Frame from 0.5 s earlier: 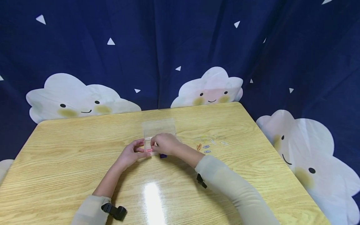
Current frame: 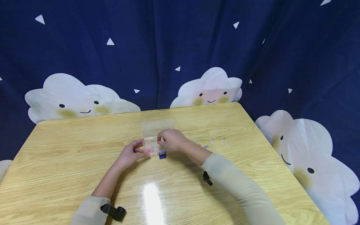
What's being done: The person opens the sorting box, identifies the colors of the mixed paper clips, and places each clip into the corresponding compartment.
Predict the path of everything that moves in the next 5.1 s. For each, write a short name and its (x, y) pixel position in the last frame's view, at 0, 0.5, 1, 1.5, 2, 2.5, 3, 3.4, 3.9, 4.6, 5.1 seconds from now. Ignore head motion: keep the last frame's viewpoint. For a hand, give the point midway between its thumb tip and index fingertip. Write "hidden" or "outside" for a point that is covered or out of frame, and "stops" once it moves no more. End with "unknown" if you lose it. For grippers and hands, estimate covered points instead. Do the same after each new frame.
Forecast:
right hand: (161, 142) (170, 138) (178, 138) (188, 138) (197, 138) (204, 138) (212, 140) (214, 142) stops

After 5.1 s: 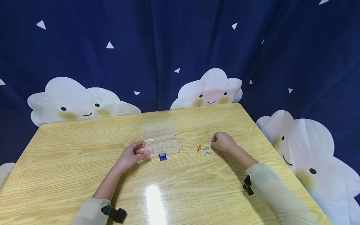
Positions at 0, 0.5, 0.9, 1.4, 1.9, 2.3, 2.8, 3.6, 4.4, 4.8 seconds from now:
white paper clip: (212, 144) (211, 144) (210, 142) (206, 140) (200, 141) (196, 141) (189, 141) (178, 142) (164, 145) (160, 148)
right hand: (215, 144) (213, 144) (212, 142) (207, 139) (202, 139) (197, 140) (191, 140) (179, 142) (166, 145) (162, 147)

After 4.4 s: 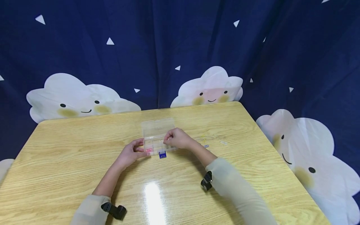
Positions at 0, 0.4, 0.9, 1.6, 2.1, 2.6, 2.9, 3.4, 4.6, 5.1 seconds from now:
white paper clip: (164, 143) (160, 146) (157, 148) stops
right hand: (166, 143) (162, 145) (159, 146) (161, 144) (170, 140) (184, 136) (194, 136) (207, 136) (226, 143) (227, 144)

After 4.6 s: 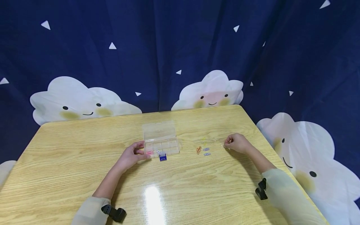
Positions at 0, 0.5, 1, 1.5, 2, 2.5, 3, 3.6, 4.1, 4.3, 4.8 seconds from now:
white paper clip: (225, 146) (224, 146) (223, 144) (221, 141) (219, 140) (216, 139) (211, 139) (203, 140) (198, 140) (197, 140) (192, 140)
right hand: (226, 146) (227, 146) (225, 144) (223, 142) (221, 141) (218, 140) (213, 140) (205, 139) (200, 140) (199, 140) (194, 141)

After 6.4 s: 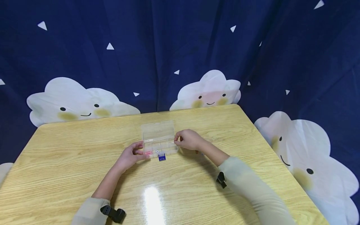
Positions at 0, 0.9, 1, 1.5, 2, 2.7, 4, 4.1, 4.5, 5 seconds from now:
white paper clip: (174, 142) (163, 146) (162, 147) (158, 149) stops
right hand: (177, 143) (165, 146) (164, 146) (160, 148) (160, 148) (171, 140) (194, 137) (195, 137) (199, 137) (203, 139)

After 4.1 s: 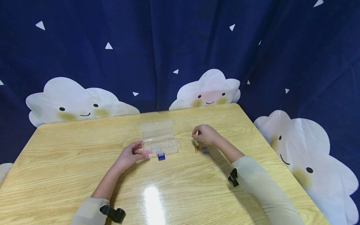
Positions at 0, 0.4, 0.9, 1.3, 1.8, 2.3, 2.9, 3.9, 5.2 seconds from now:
right hand: (194, 137) (198, 137) (203, 138) (205, 141) (205, 142) (204, 142) (203, 141) (204, 141) (205, 139)

